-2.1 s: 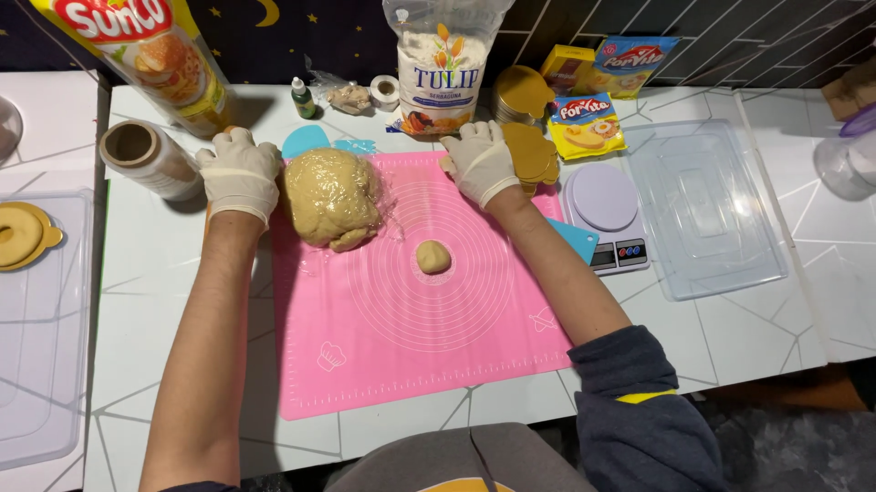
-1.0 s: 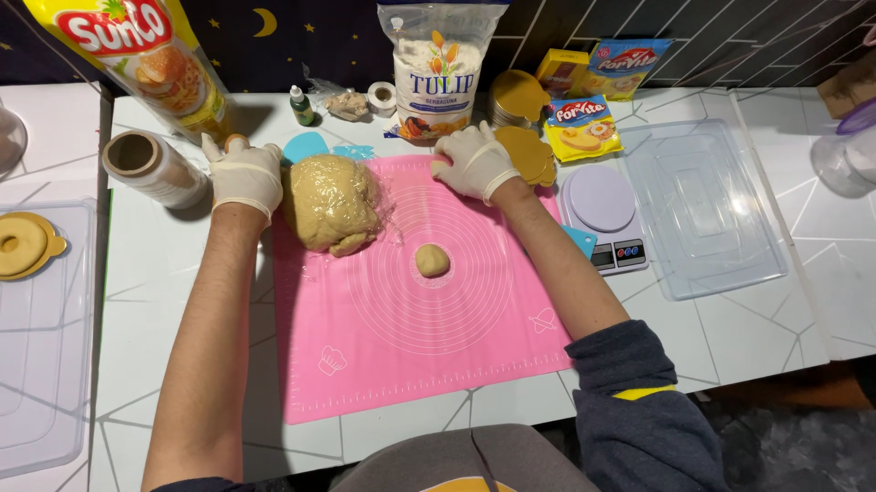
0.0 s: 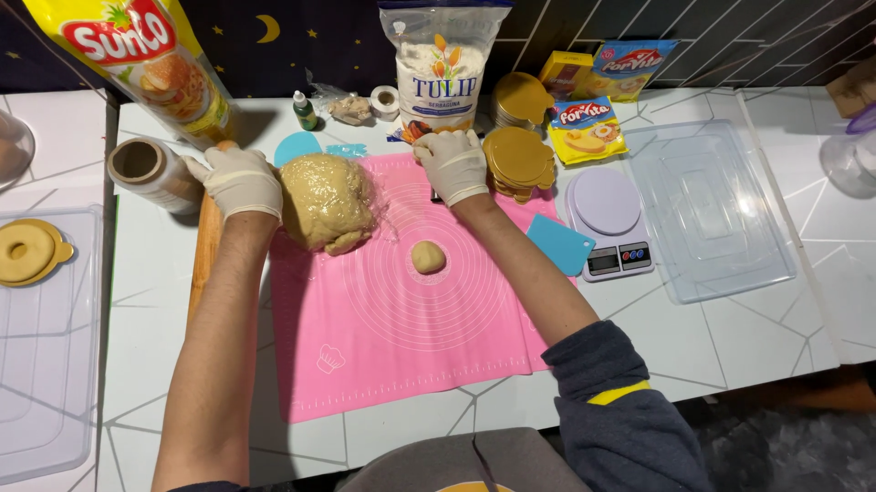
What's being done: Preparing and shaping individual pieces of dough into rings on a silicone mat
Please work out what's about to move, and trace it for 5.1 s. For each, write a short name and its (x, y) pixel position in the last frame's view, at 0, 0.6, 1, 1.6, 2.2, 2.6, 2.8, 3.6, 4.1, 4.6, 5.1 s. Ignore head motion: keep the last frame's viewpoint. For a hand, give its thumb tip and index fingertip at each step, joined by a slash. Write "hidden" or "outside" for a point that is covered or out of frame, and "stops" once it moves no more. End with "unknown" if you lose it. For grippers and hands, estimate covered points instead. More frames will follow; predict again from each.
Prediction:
left hand: (267, 163)/(250, 163) (331, 234)/(342, 197) (391, 292)/(388, 250) (392, 296)/(388, 248) (450, 304)/(437, 260) (459, 296)/(438, 244) (455, 292)/(433, 238) (385, 284)/(385, 245) (386, 286)/(385, 247) (412, 293)/(416, 254) (443, 304)/(443, 263)
right hand: (412, 149)/(418, 150) (433, 280)/(429, 241) (420, 290)/(413, 250) (410, 304)/(404, 262) (497, 245)/(505, 207) (506, 250)/(511, 211) (486, 251)/(465, 224) (420, 283)/(418, 243) (414, 302)/(419, 260) (419, 307)/(421, 267) (481, 249)/(473, 235)

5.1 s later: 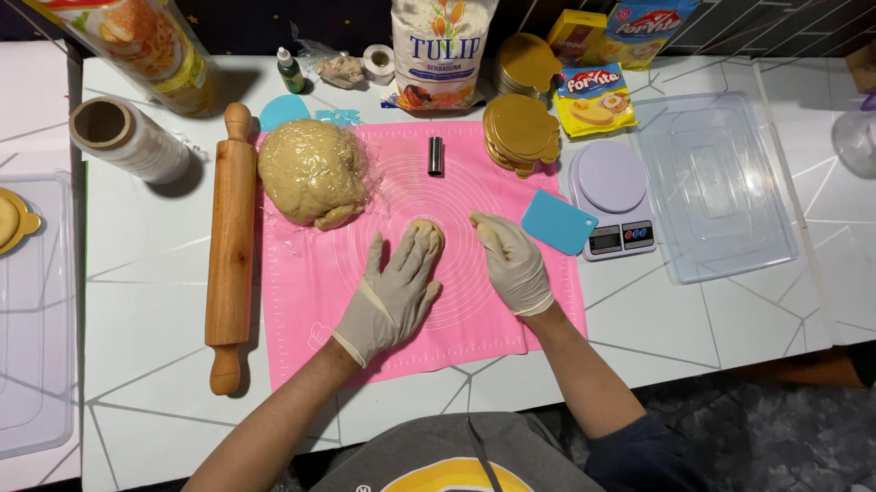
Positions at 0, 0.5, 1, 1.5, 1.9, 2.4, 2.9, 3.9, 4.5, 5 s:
left hand: (439, 286)/(440, 242) (454, 275)/(443, 225) (451, 259)/(438, 212) (389, 254)/(387, 227) (385, 262)/(386, 227) (385, 261)/(385, 227) (391, 263)/(391, 223) (395, 260)/(394, 221) (448, 265)/(437, 217) (463, 276)/(447, 223)
right hand: (481, 230)/(472, 214) (487, 224)/(478, 213) (476, 229)/(470, 216) (409, 264)/(409, 222) (400, 268)/(404, 228) (396, 279)/(401, 232) (413, 271)/(415, 227) (416, 257)/(412, 220) (482, 209)/(478, 188) (481, 209)/(477, 190)

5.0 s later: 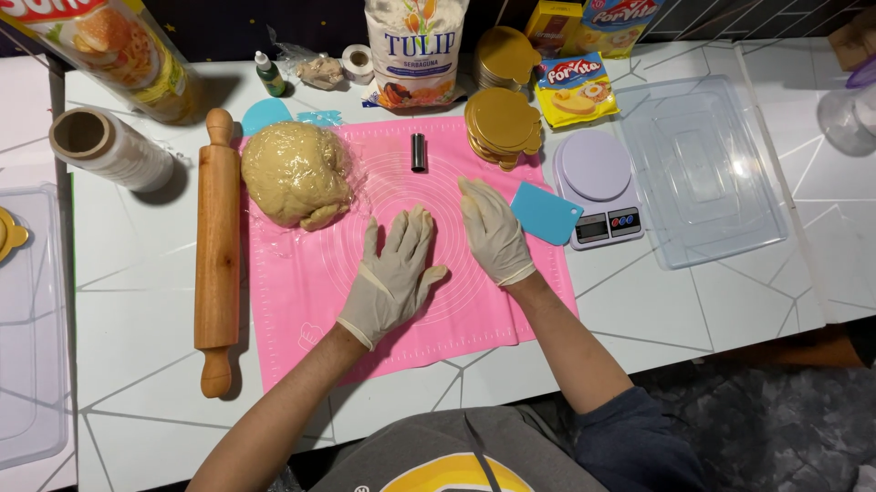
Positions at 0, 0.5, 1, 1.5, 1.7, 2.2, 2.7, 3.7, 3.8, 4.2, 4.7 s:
left hand: (449, 270)/(431, 218) (440, 279)/(424, 226) (434, 289)/(418, 237) (360, 258)/(365, 228) (356, 259)/(366, 228) (365, 258)/(371, 228) (384, 262)/(384, 228) (427, 264)/(412, 213) (429, 262)/(414, 209) (419, 259)/(404, 211) (410, 265)/(385, 220)
right hand: (465, 203)/(460, 184) (464, 204)/(459, 185) (461, 206)/(455, 187) (408, 262)/(400, 224) (397, 275)/(388, 236) (390, 260)/(383, 232) (399, 255)/(387, 231) (459, 217)/(457, 186) (457, 218)/(453, 188) (424, 246)/(419, 210) (421, 253)/(421, 213)

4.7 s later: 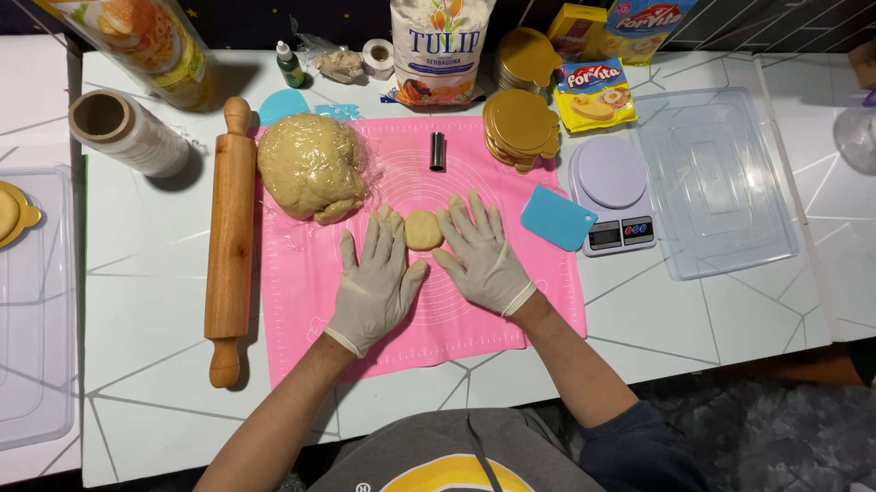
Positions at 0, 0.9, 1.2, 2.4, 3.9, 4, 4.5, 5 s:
left hand: (425, 264)/(401, 218) (424, 272)/(420, 228) (426, 273)/(425, 226) (454, 255)/(445, 209) (406, 255)/(399, 214) (419, 261)/(411, 219) (424, 275)/(414, 229) (433, 286)/(429, 239)
right hand: (435, 252)/(438, 213) (436, 275)/(428, 234) (476, 234)/(466, 207) (479, 227)/(467, 215) (411, 261)/(406, 222) (430, 248)/(420, 214) (435, 270)/(422, 236) (457, 253)/(440, 228)

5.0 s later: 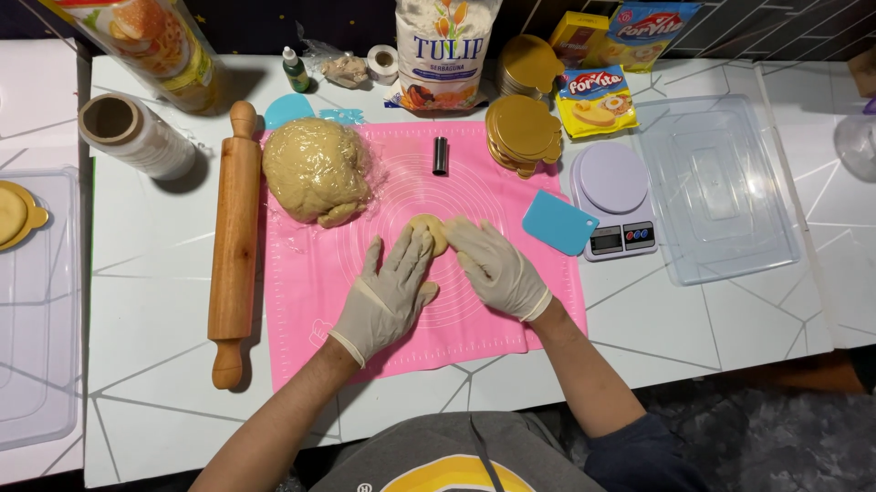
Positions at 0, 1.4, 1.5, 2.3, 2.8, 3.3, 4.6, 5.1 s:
left hand: (434, 291)/(431, 243) (454, 285)/(446, 234) (458, 285)/(448, 233) (453, 266)/(444, 220) (398, 253)/(387, 219) (395, 254)/(389, 219) (412, 253)/(395, 215) (391, 255)/(391, 215)
right hand: (458, 258)/(441, 233) (477, 241)/(465, 223) (477, 241)/(464, 223) (536, 250)/(500, 185) (420, 264)/(411, 231) (410, 266)/(399, 232) (427, 253)/(426, 213) (405, 265)/(400, 231)

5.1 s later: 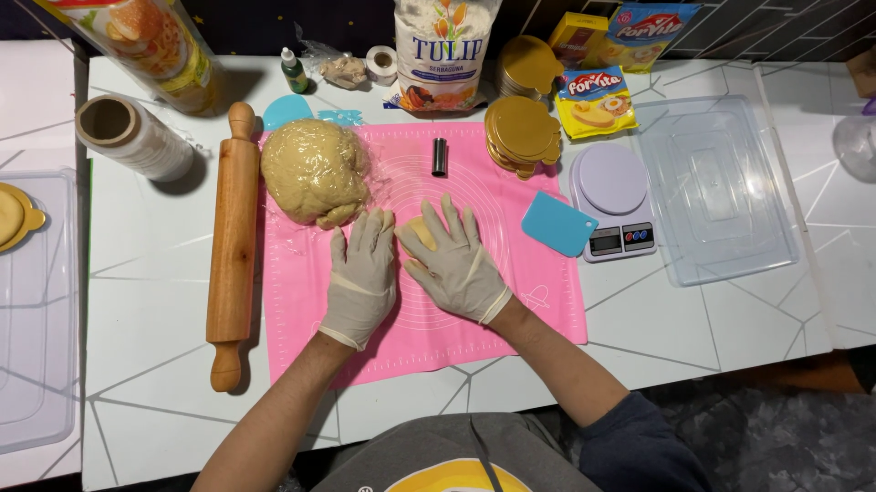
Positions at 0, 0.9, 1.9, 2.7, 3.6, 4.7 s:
left hand: (391, 256)/(391, 215) (390, 255)/(391, 215) (409, 277)/(426, 238) (439, 291)/(441, 250) (425, 265)/(403, 224) (423, 262)/(403, 215)
right hand: (406, 265)/(400, 231) (429, 271)/(409, 242) (449, 272)/(427, 246) (482, 237)/(468, 227) (447, 261)/(438, 225) (434, 254)/(428, 217)

